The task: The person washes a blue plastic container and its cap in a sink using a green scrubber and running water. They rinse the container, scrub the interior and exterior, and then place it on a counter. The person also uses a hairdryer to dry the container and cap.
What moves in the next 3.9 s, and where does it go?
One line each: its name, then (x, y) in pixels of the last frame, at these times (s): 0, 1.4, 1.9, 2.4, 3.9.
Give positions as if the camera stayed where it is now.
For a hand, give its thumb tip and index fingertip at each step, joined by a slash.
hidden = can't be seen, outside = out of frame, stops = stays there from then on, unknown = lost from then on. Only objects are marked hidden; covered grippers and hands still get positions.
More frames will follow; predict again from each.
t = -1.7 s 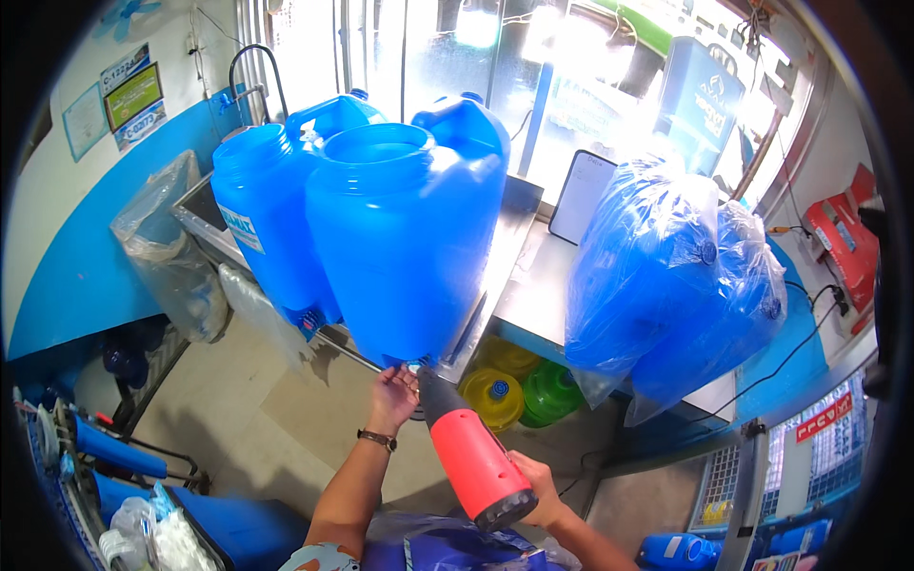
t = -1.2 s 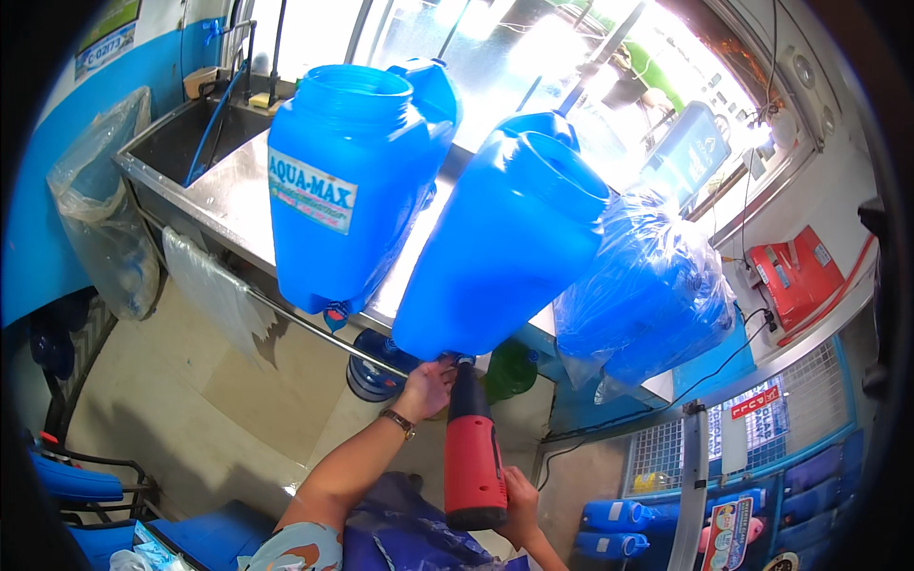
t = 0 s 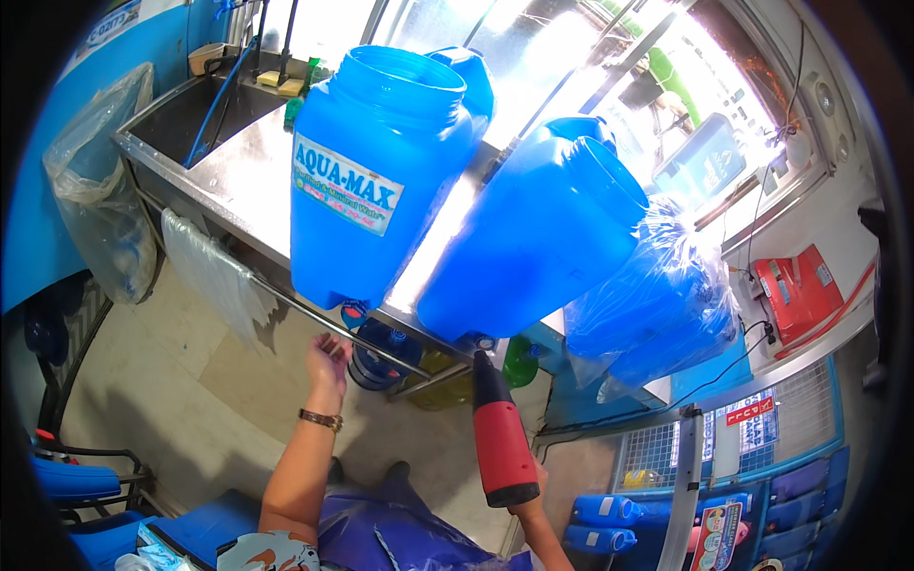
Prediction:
red and black heat gun: (501, 438) (505, 426) (452, 426) (417, 421) (371, 417)
left hand: (320, 331)/(333, 331) (348, 303)/(354, 302) (353, 304)/(354, 308) (354, 300)/(355, 308) (335, 351)/(352, 349)
right hand: (495, 472)/(506, 456) (494, 466)/(506, 448) (450, 470)/(460, 441) (424, 466)/(429, 436) (388, 463)/(394, 417)

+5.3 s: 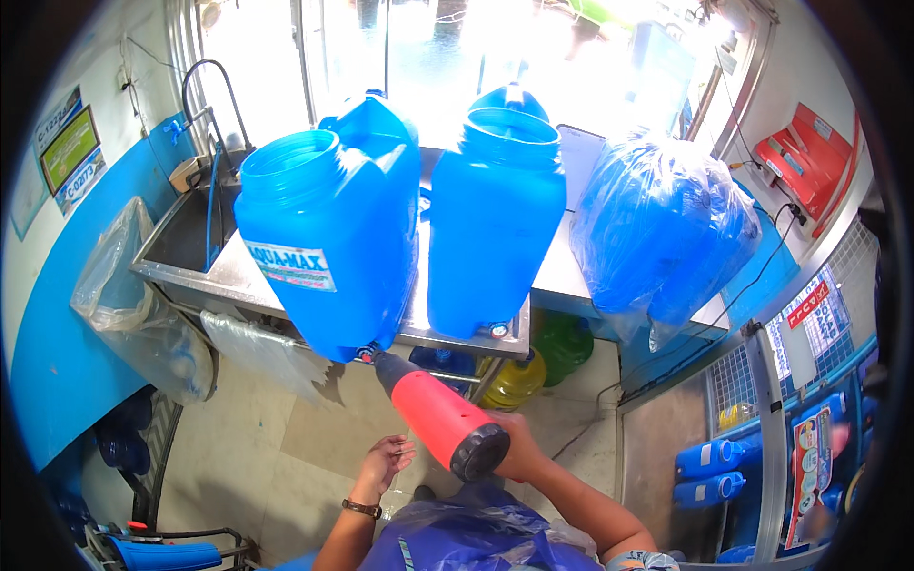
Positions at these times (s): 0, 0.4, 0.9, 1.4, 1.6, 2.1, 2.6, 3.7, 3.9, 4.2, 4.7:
red and black heat gun: (440, 417) (497, 416) (740, 320) (685, 303) (686, 311) (683, 297) (691, 295) (724, 308) (724, 308) (724, 308) hidden
left hand: (395, 446)/(404, 438) (447, 426)/(455, 419) (593, 407)/(595, 406) (576, 405)/(574, 406) (569, 413)/(565, 415) (579, 407)/(574, 408) (574, 415)/(571, 415) (573, 383)/(566, 377) (546, 367)/(542, 352) (351, 179)/(356, 149) (353, 148)/(344, 140)
right hand: (465, 454)/(460, 420) (555, 436)/(554, 421) (741, 335)/(734, 331) (686, 317)/(696, 298) (688, 325)/(701, 311) (689, 313)/(697, 294) (693, 310)/(704, 295) (672, 351)/(668, 343) (608, 354)/(599, 341) (598, 176)/(596, 153) (508, 125)/(491, 107)

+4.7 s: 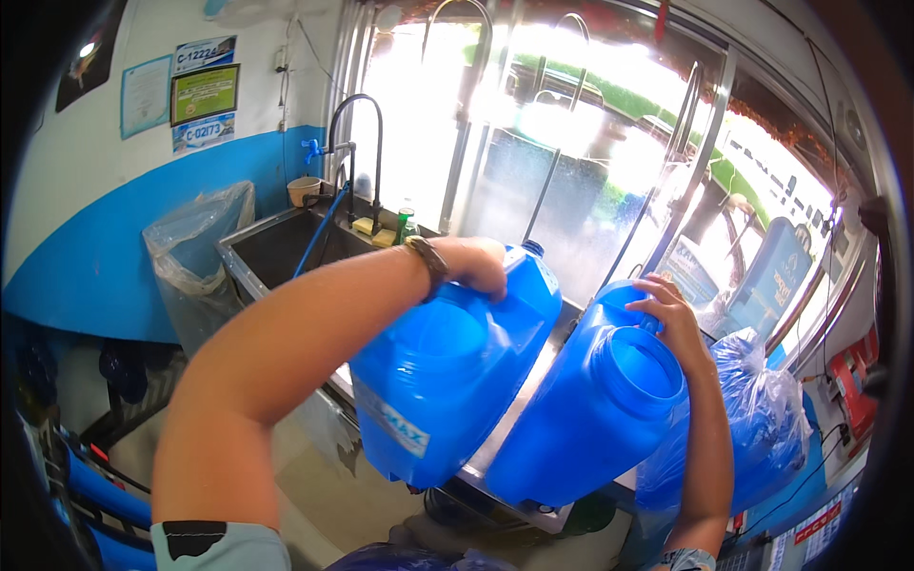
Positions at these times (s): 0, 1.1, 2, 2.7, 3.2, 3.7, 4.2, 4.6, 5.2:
blue water container with AQUA-MAX label: (450, 364) (336, 192) (326, 278) (309, 275) (316, 264) (301, 274) (311, 290) (311, 268) (295, 272)
left hand: (490, 301)/(481, 281) (237, 184)/(244, 166) (276, 263)/(283, 272) (287, 253)/(284, 252) (291, 257)/(287, 252) (285, 252)/(282, 251) (291, 247)/(296, 235) (286, 235)/(292, 231) (266, 238)/(271, 235)
right hand: (638, 328)/(631, 306) (396, 285)/(372, 275) (352, 268)/(351, 276) (287, 191)/(299, 188) (296, 66)/(305, 63) (274, 99)/(280, 84) (343, 294)/(351, 311) (348, 254)/(344, 269) (328, 258)/(329, 279)

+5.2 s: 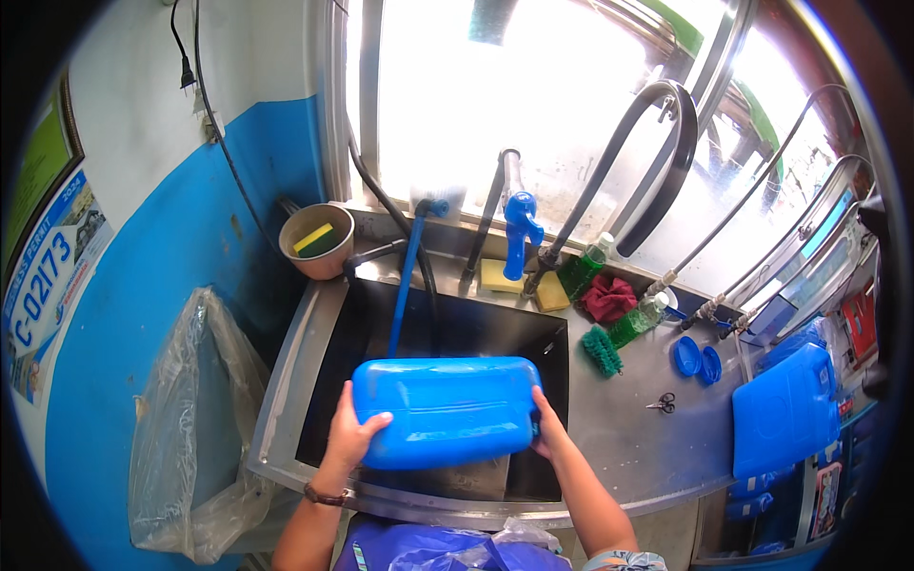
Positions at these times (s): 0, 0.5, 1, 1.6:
blue water container with AQUA-MAX label: (446, 411) (485, 388) (441, 370) (415, 396)
left hand: (391, 416)/(355, 380) (470, 354)/(433, 313) (391, 349)/(355, 317) (345, 404)/(323, 368)
right hand: (538, 387)/(515, 394) (578, 401)/(567, 397) (522, 341)/(524, 343) (491, 378)/(498, 375)

